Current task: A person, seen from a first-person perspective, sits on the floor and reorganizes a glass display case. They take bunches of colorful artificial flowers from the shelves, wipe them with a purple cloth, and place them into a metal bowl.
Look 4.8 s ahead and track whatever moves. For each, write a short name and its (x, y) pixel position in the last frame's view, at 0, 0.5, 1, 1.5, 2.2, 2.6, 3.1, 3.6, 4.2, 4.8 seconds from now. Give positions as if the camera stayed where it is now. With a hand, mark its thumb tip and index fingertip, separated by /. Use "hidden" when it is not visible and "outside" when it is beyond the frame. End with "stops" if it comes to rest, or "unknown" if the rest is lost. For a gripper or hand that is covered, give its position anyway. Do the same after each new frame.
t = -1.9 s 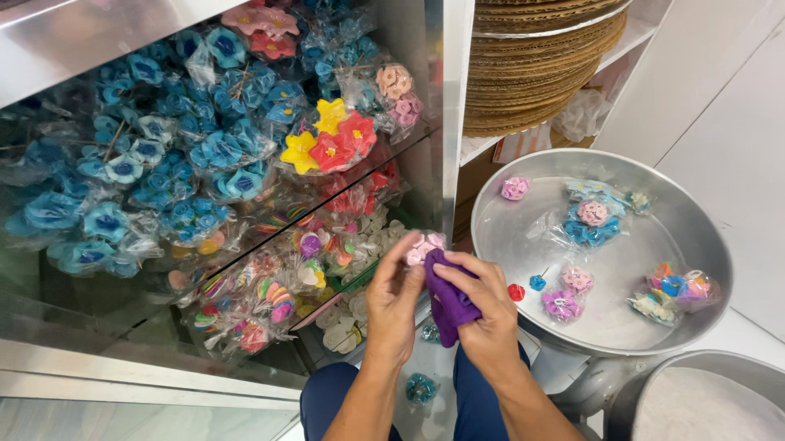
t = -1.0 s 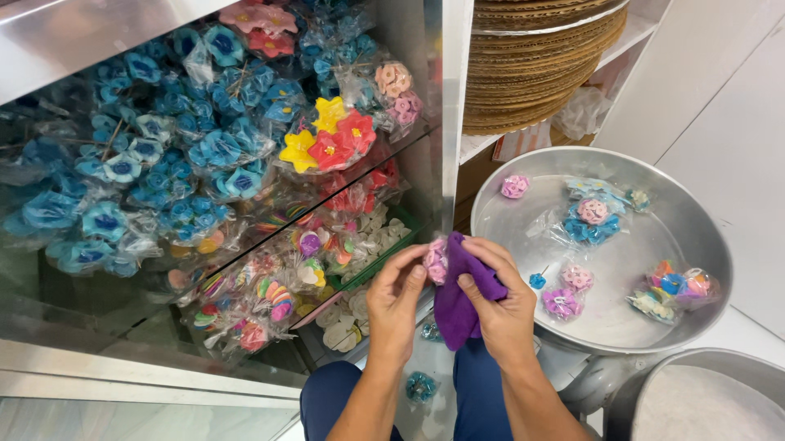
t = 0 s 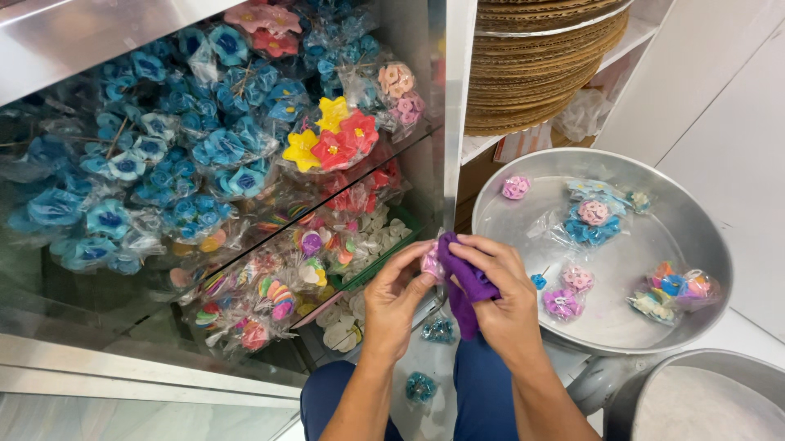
purple cloth: (464, 282) (466, 289) (457, 299) (462, 291) (460, 290) (451, 316) (460, 290) (463, 282) (451, 290) (463, 287)
pale pink wrapped flower bunch: (432, 261) (428, 259) (422, 255) (427, 267) (426, 266) (421, 260) (425, 267) (429, 272) (420, 252) (408, 263)
left hand: (432, 276)/(429, 247) (427, 275)/(422, 249) (417, 268)/(413, 241) (428, 278)/(425, 252) (427, 279)/(423, 253) (412, 272)/(412, 247) (422, 277)/(419, 252) (426, 283)/(423, 259) (412, 269)/(408, 241) (398, 268)/(393, 247)
right hand: (464, 273)/(452, 249) (462, 275)/(449, 254) (456, 288)/(436, 272) (457, 280)/(445, 258) (455, 285)/(444, 262) (439, 309)/(426, 289) (453, 282)/(446, 261) (456, 270)/(451, 248) (446, 284)/(437, 263) (454, 277)/(450, 253)

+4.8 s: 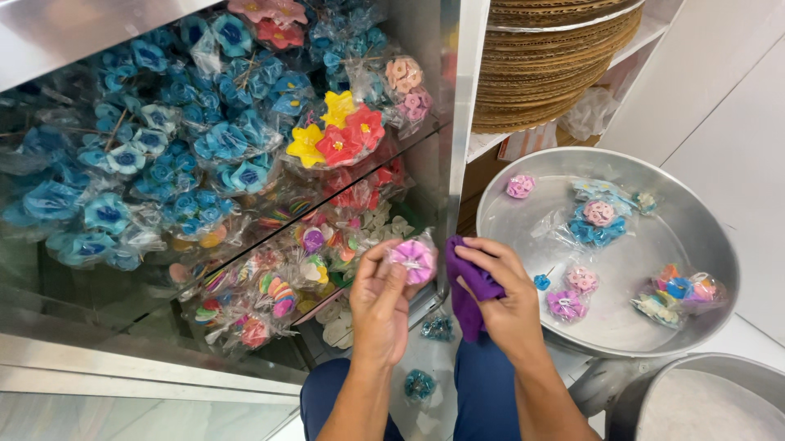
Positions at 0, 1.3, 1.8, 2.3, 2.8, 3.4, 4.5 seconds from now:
purple cloth: (470, 287) (452, 296) (458, 287) (463, 281) (463, 283) (454, 256) (396, 157)
pale pink wrapped flower bunch: (413, 261) (425, 248) (424, 258) (429, 267) (426, 259) (418, 211) (383, 59)
left hand: (404, 266)/(398, 245) (427, 278)/(426, 251) (430, 278)/(421, 251) (424, 278)/(427, 258) (417, 270)/(425, 253) (433, 235)/(411, 191) (377, 64)/(367, 41)
right hand: (460, 276)/(457, 252) (445, 290)/(437, 269) (455, 283)/(445, 258) (453, 269)/(452, 243) (452, 272)/(452, 246) (449, 240)/(451, 209) (391, 123)/(401, 87)

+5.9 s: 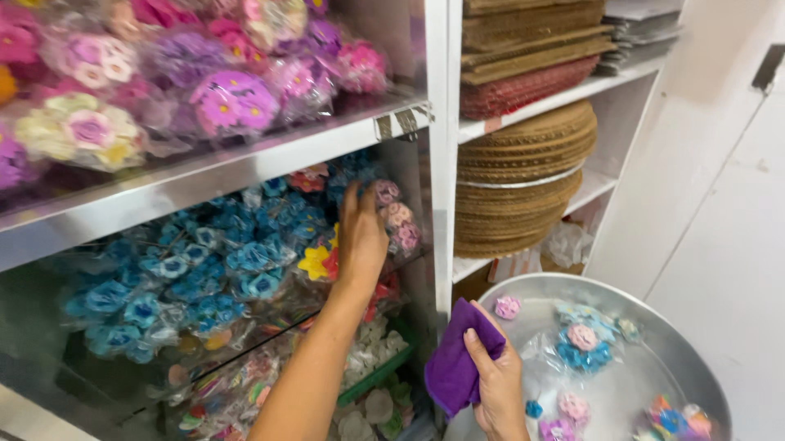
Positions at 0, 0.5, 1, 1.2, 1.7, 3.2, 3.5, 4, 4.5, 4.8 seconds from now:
purple cloth: (460, 359) (491, 397) (514, 390) (513, 385) (509, 387) (451, 385) (417, 405) (420, 402) (435, 403) (425, 406)
magenta-pink wrapped flower bunch: (557, 430) (557, 430) (557, 430) (557, 430) hidden (430, 376) (418, 367) (404, 374) (418, 395) (405, 387)
left hand: (379, 211)/(375, 185) (485, 309)/(495, 295) (510, 379)/(512, 358) (520, 378)/(523, 357) (535, 379)/(542, 356) (430, 386)/(417, 346) (405, 381)/(396, 349) (402, 386)/(389, 355) (407, 400)/(402, 371) (401, 391)/(395, 362)
right hand: (467, 332)/(475, 306) (496, 370)/(507, 342) (517, 371)/(529, 349) (518, 366)/(531, 345) (515, 367)/(527, 345) (441, 375)/(451, 347) (413, 399)/(409, 376) (410, 396)/(416, 367) (429, 383)/(433, 354) (414, 396)/(417, 367)

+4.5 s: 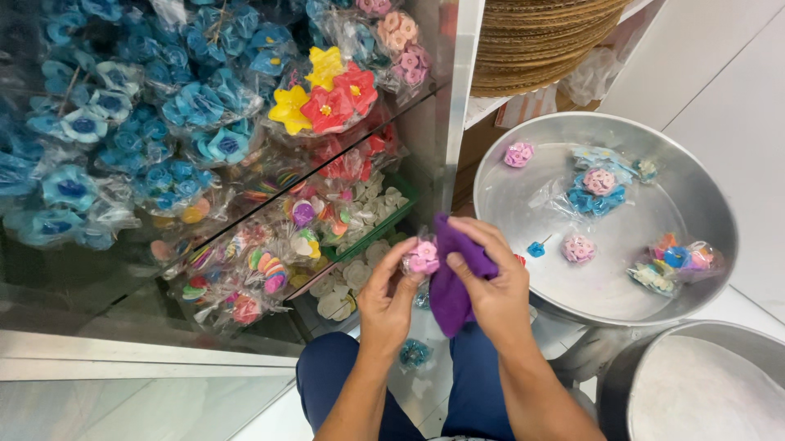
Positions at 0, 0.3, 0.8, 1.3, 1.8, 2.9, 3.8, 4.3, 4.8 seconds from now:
purple cloth: (454, 276) (443, 280) (440, 280) (444, 273) (447, 269) (442, 283) (445, 267) (427, 285) (445, 272)
magenta-pink wrapped flower bunch: (422, 256) (408, 249) (404, 248) (413, 257) (418, 258) (407, 256) (415, 259) (414, 238) (411, 239)
left hand: (419, 272)/(411, 242) (411, 263)/(403, 234) (406, 263)/(394, 230) (405, 261)/(417, 236) (405, 267)/(419, 248) (397, 263)/(411, 243) (414, 268)/(412, 247) (411, 259)/(406, 238) (417, 255)/(403, 231)
right hand: (446, 255)/(450, 224) (429, 270)/(432, 241) (428, 268)/(428, 241) (432, 263)/(426, 240) (435, 250)/(428, 224) (426, 275)/(419, 248) (434, 259)/(425, 236) (414, 279)/(404, 259) (432, 264)/(426, 240)

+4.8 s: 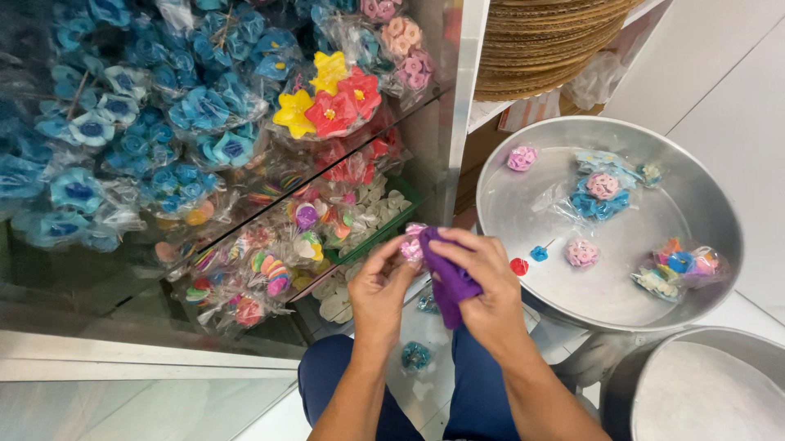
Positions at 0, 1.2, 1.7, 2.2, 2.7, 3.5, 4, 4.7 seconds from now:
purple cloth: (448, 276) (455, 273) (466, 270) (450, 282) (463, 288) (454, 293) stops
magenta-pink wrapped flower bunch: (413, 243) (418, 242) (427, 251) (420, 237) (435, 253) (419, 237) (419, 243) (424, 245)
right hand: (434, 268)/(429, 244) (441, 266)/(447, 241) (455, 258)/(462, 234) (438, 276)/(446, 253) (465, 259)/(471, 227) (438, 287)/(437, 262) (444, 282)/(438, 259) (454, 280)/(432, 264)

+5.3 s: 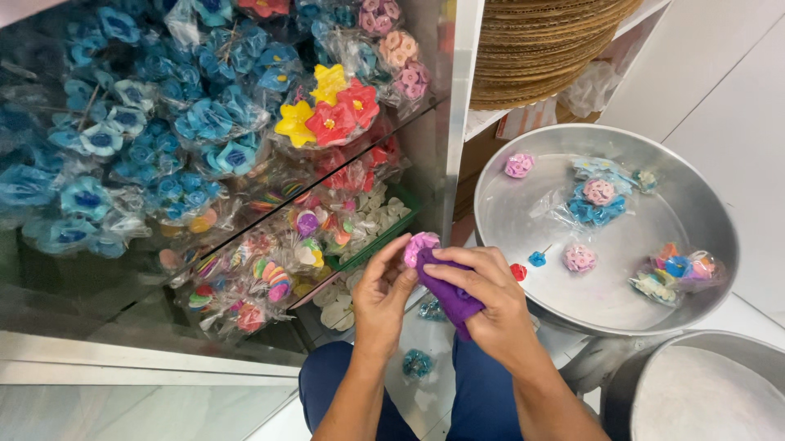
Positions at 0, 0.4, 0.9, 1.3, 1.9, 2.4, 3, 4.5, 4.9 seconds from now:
purple cloth: (450, 292) (464, 277) (447, 298) (452, 292) (452, 293) (462, 287) (458, 292) (468, 282) (457, 292)
magenta-pink wrapped flower bunch: (422, 249) (425, 257) (411, 241) (412, 242) (412, 246) (417, 252) (416, 250) (430, 269) (419, 269)
left hand: (418, 270)/(409, 239) (420, 272)/(411, 241) (411, 260)/(393, 228) (416, 262)/(391, 230) (417, 267)/(393, 231) (422, 272)/(398, 238) (421, 269)/(398, 238) (422, 277)/(426, 250) (416, 273)/(425, 251)
right hand: (456, 281)/(430, 268) (451, 265)/(450, 239) (453, 290)/(428, 270) (450, 283)/(432, 265) (454, 283)/(433, 264) (459, 277)/(444, 254) (452, 280)/(440, 261) (455, 272)/(452, 250) (457, 283)/(437, 265)

